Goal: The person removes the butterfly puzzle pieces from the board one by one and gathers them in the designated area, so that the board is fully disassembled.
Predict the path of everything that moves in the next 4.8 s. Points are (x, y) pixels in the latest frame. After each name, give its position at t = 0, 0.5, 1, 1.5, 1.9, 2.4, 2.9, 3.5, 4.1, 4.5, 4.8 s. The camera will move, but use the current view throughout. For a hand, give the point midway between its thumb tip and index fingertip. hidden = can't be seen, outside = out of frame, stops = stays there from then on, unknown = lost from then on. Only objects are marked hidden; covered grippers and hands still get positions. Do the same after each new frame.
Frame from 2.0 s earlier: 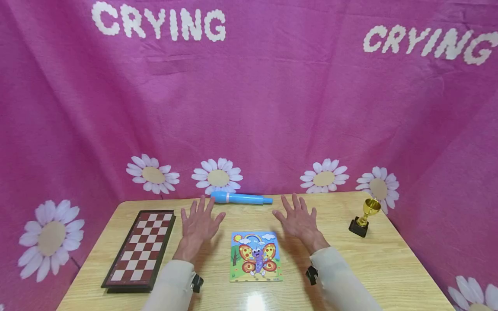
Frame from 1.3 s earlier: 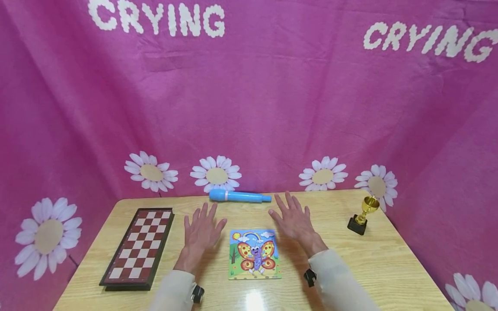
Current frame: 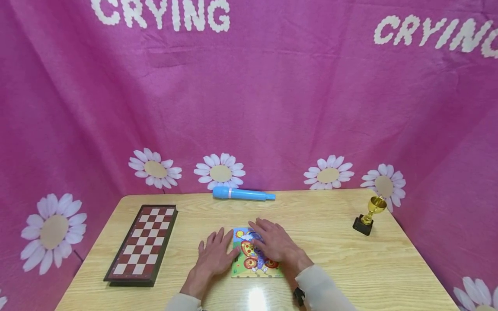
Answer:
puzzle piece with yellow sun: (241, 235) (241, 235) (241, 235) (240, 235) (241, 235) (240, 235) (241, 234) (243, 233) (247, 230) (263, 231) (275, 232)
right hand: (254, 228) (245, 234) (243, 233) (243, 235) (243, 236) (244, 237) (244, 236) (244, 232) (251, 223) (266, 224) (277, 225)

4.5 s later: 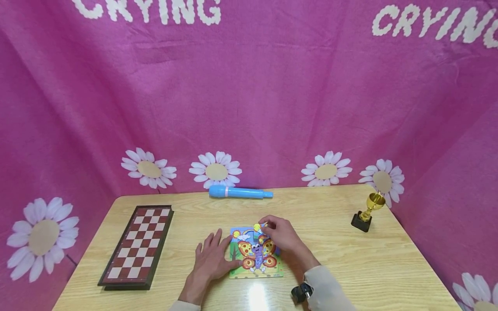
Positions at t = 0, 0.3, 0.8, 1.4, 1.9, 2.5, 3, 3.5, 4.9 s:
puzzle piece with yellow sun: (260, 231) (273, 231) (285, 232) stops
right hand: (263, 223) (275, 224) (287, 225) (288, 227) (287, 223) (270, 225) (260, 229) (251, 233) (249, 234)

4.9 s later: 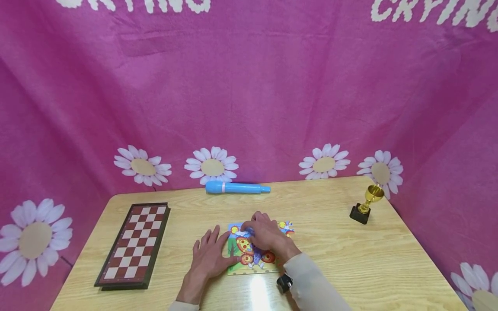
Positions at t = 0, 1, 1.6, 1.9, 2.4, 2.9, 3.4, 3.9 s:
puzzle piece with rainbow: (246, 231) (246, 231) (246, 231) (250, 229) (251, 229) (252, 229) (253, 228) (259, 222)
right hand: (247, 231) (248, 231) (248, 228) (249, 228) (252, 227) (255, 226) (256, 225) (263, 218)

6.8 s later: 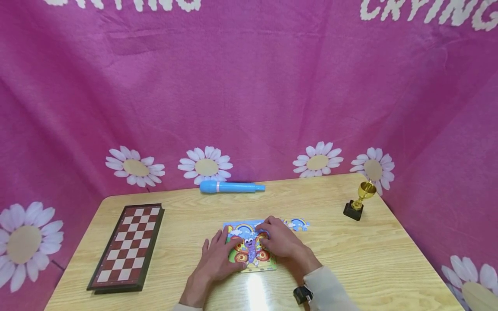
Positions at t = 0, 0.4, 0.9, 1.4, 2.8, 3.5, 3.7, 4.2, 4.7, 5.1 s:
puzzle piece with cloud and wing tip: (260, 227) (260, 227) (260, 228) (260, 228) (275, 223) (303, 219) (310, 219) (317, 222) stops
right hand: (261, 231) (258, 231) (258, 231) (258, 230) (275, 217) (303, 212) (310, 212) (317, 214) (319, 215) (310, 214)

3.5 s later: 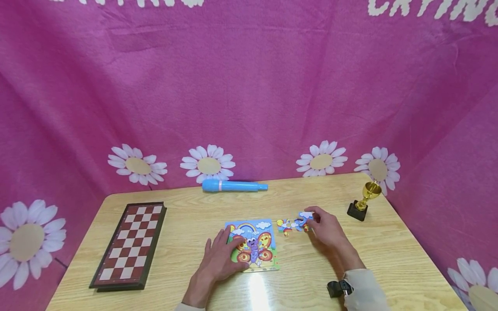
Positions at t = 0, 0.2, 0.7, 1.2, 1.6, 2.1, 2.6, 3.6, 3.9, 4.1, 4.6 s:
puzzle piece with cloud and wing tip: (307, 219) (314, 219) (320, 222) stops
right hand: (307, 212) (313, 212) (320, 214) (322, 215) (313, 214) (291, 222) (273, 229) (247, 240) stops

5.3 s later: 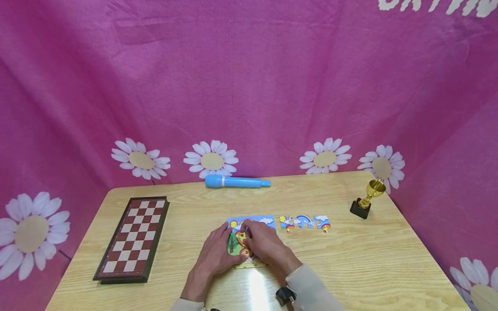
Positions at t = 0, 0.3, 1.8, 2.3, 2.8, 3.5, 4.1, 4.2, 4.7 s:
puzzle piece with green tree and wing: (236, 241) (236, 241) (238, 239) (255, 236) (282, 233) (289, 238) (289, 238) (288, 239) hidden
right hand: (247, 233) (246, 234) (246, 232) (261, 229) (287, 227) (293, 230) (289, 229) (286, 228) (267, 232)

